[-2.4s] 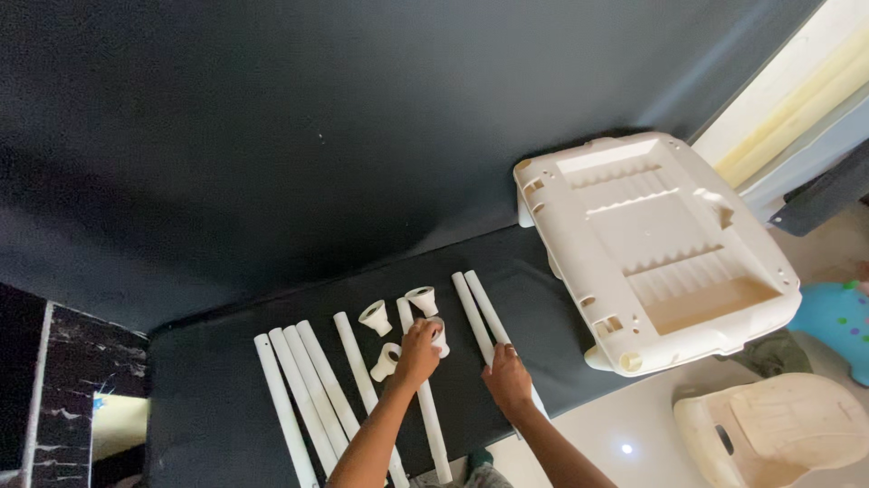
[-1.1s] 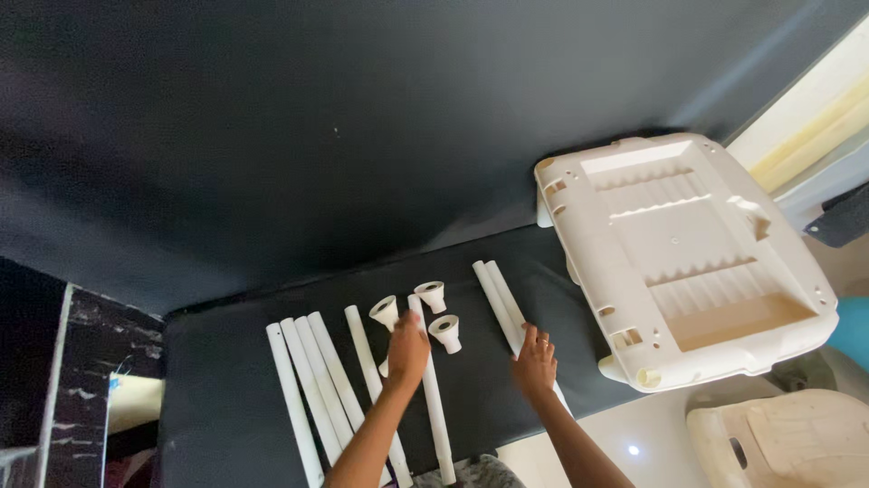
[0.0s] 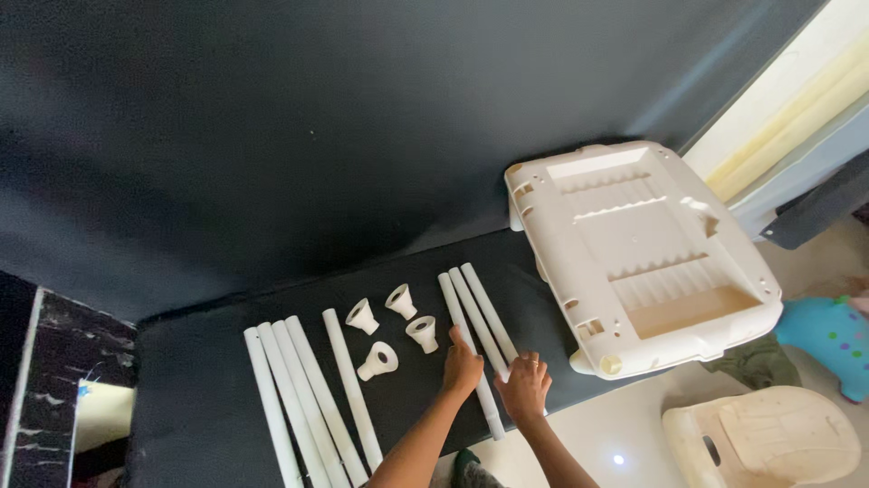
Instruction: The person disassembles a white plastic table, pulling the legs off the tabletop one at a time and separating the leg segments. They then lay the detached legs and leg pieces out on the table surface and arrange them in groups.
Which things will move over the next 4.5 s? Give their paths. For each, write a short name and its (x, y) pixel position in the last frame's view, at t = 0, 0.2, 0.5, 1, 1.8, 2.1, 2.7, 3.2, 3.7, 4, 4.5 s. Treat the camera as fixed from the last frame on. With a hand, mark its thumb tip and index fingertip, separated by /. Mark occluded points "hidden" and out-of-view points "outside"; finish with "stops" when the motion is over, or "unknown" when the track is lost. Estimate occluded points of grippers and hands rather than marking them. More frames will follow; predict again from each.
white plastic leg tube: (353, 390) (353, 390) (353, 390) (358, 389) (467, 352) (471, 348) (470, 356) (465, 349) stops
white plastic leg foot: (377, 361) (377, 361) (377, 361) (377, 361) (377, 361) (377, 361) (377, 361) (377, 361) (390, 364) (391, 352) (399, 340)
left hand: (476, 354)/(457, 326) (477, 352)/(456, 325) (429, 331)/(424, 322) (354, 352)/(326, 333) (461, 325)/(435, 305) (463, 323)/(439, 303) (476, 371)/(456, 344) (480, 375)/(459, 351) (399, 381)/(372, 347) (398, 368)/(380, 347) (315, 377)/(300, 361)
right hand: (498, 375)/(513, 370) (493, 375)/(509, 362) (484, 387)/(489, 360) (485, 386)/(479, 362) (483, 384)/(489, 376) (481, 389)/(490, 372) (519, 358)/(516, 344) (526, 407)/(522, 346) (471, 378)/(471, 343) (440, 366)/(453, 340) (433, 366)/(447, 348)

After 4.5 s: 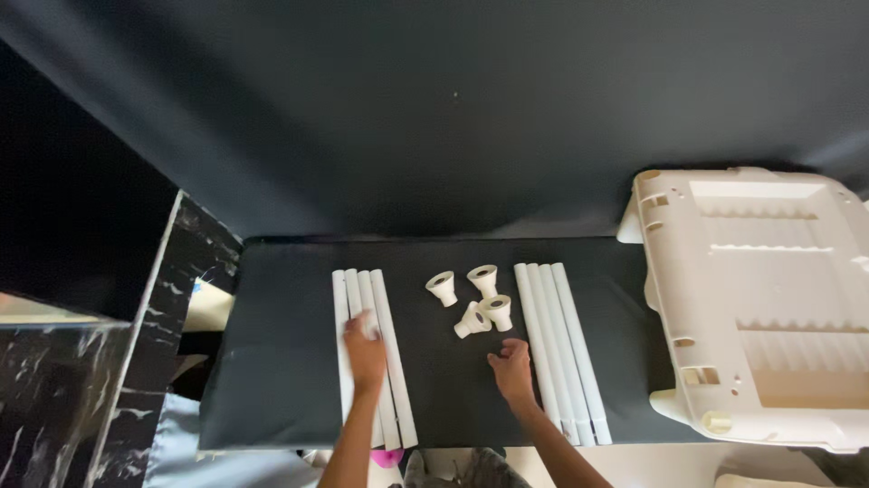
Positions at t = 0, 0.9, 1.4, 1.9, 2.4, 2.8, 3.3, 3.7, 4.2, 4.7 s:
white plastic leg tube: (344, 358) (363, 353) (362, 332) (409, 320) (514, 342) (571, 361) (539, 351) (564, 332) (630, 371) (663, 408)
bunch of white leg tubes: (380, 359) (383, 354) (415, 354) stops
left hand: (379, 332)/(369, 312) (374, 347)/(363, 340) (370, 330)/(371, 324) (415, 319)/(423, 309) (525, 374)/(529, 347) (585, 430)/(608, 399) (548, 413)/(564, 385) (569, 386)/(564, 356) (637, 460)/(649, 415) outside/(694, 473)
right hand: (490, 355)/(508, 342) (413, 384)/(421, 364) (408, 370)/(414, 363) (444, 384)/(446, 358) (533, 425)/(540, 381) (595, 454)/(600, 403) (548, 420)/(555, 396) (562, 415)/(569, 388) (636, 460)/(643, 435) outside/(671, 475)

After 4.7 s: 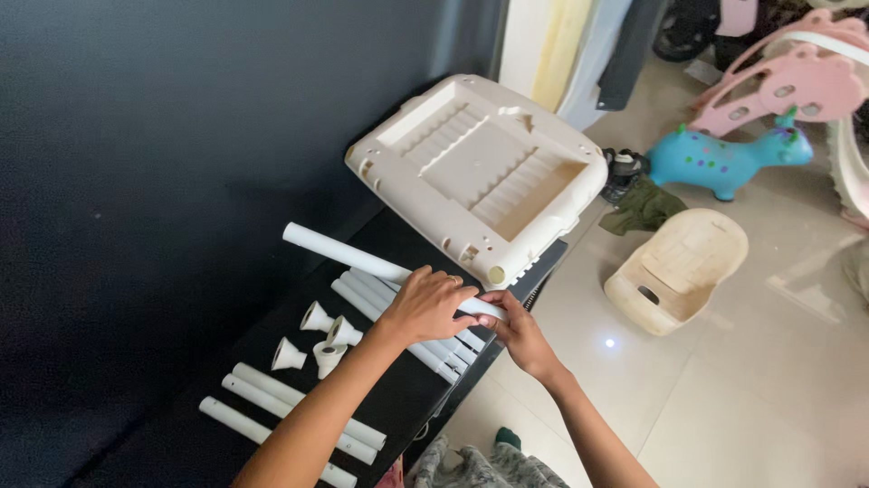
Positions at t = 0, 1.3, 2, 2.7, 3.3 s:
white plastic leg tube: (394, 274) (458, 265) (486, 244) (484, 241) (478, 243)
left hand: (475, 321)/(472, 290) (506, 275)/(504, 262) (505, 277)/(504, 266) stops
right hand: (483, 317)/(483, 303) (513, 289)/(511, 241) (514, 289)/(515, 250) (517, 285)/(515, 258) (518, 285)/(505, 257)

